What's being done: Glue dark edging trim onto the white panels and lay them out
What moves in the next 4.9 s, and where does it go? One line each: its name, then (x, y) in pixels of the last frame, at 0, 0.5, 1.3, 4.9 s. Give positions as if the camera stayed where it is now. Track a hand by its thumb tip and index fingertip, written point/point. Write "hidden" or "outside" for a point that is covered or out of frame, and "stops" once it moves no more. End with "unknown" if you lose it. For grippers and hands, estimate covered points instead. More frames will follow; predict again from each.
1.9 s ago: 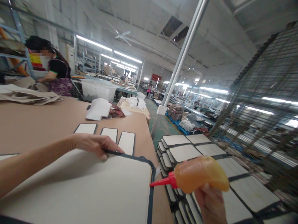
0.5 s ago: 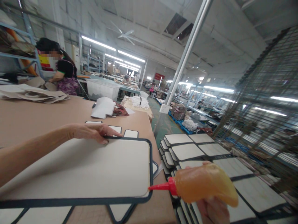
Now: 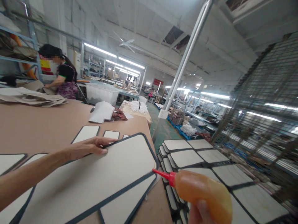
glue bottle with red nozzle: (200, 191) (188, 182) hidden (137, 174)
white panel with dark trim: (93, 180) (100, 183) (97, 183) (129, 143)
left hand: (109, 152)/(120, 142) (109, 158)/(118, 147) (108, 153)/(116, 143) (122, 144)/(121, 142)
right hand: (197, 195)/(211, 191) (186, 185)/(200, 179) unknown

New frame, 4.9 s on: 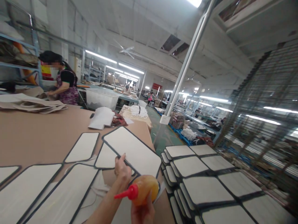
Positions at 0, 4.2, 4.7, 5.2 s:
glue bottle with red nozzle: (142, 190) (196, 202) (191, 202) (188, 201)
white panel with dark trim: (132, 152) (89, 202) (96, 200) (104, 200)
left hand: (124, 155)/(123, 152) (101, 171)/(109, 158) (106, 171)/(113, 157) (114, 169)/(116, 158)
right hand: (151, 193)/(147, 187) (193, 208)/(208, 198) (190, 206)/(203, 195) (186, 208)/(196, 191)

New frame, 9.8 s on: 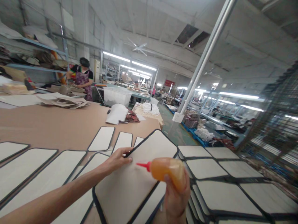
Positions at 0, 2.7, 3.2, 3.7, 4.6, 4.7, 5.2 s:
glue bottle with red nozzle: hidden hidden hidden (147, 203) (219, 223) (223, 221) (222, 204)
white panel with dark trim: (135, 177) (78, 135) (79, 137) (76, 135) stops
white panel with dark trim: (150, 204) (150, 204) (150, 204) (150, 204) (152, 200) (155, 200) (147, 201)
left hand: (134, 160)/(139, 152) (66, 129)/(63, 126) (70, 130)/(73, 130) (98, 128)/(101, 124) (142, 183)/(145, 171) (144, 178)/(147, 169) (146, 178)/(150, 176)

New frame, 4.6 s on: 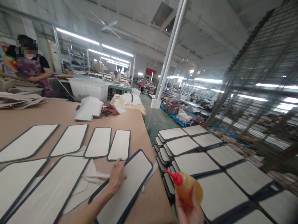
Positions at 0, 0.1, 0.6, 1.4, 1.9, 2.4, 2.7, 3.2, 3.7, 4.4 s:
glue bottle with red nozzle: (187, 187) (190, 184) (187, 172) (190, 174) (200, 182) (206, 187) (210, 180) (213, 173) (211, 179) (208, 176)
white panel with dark trim: (125, 189) (126, 188) (122, 193) (125, 194) (124, 198) (123, 201) (124, 198) (95, 197) (77, 207) (76, 196)
left hand: (122, 174)/(125, 162) (124, 169)/(127, 159) (126, 168)/(131, 165) (134, 179)/(135, 167) (135, 191)/(137, 183) (132, 189)/(134, 175) (139, 175)/(141, 175) (131, 177)/(142, 178) (117, 180)/(126, 178) (113, 161)/(106, 165)
right hand: (194, 186)/(189, 182) (195, 182)/(191, 179) (192, 168)/(191, 166) (193, 170)/(193, 169) (205, 178)/(202, 175) (211, 182)/(208, 179) (216, 176)/(212, 170) (223, 181)/(211, 149) (218, 184)/(210, 154) (211, 179)/(218, 159)

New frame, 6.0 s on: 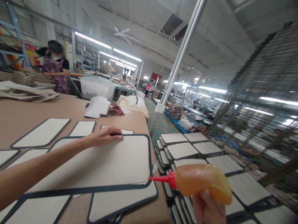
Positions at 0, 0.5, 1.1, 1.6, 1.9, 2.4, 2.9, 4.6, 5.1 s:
glue bottle with red nozzle: (201, 181) (196, 175) (190, 169) (178, 164) (176, 164) (170, 171) (172, 178) hidden (176, 177)
white panel with dark trim: (91, 163) (96, 169) (101, 176) (100, 176) (99, 179) (97, 181) (105, 177) (118, 148) (121, 136)
right hand: (201, 183)/(212, 170) (196, 176)/(207, 165) (188, 170)/(202, 163) (179, 163)/(186, 156) (177, 162)/(182, 157) (171, 172)/(178, 163) (171, 182)/(178, 173) unknown

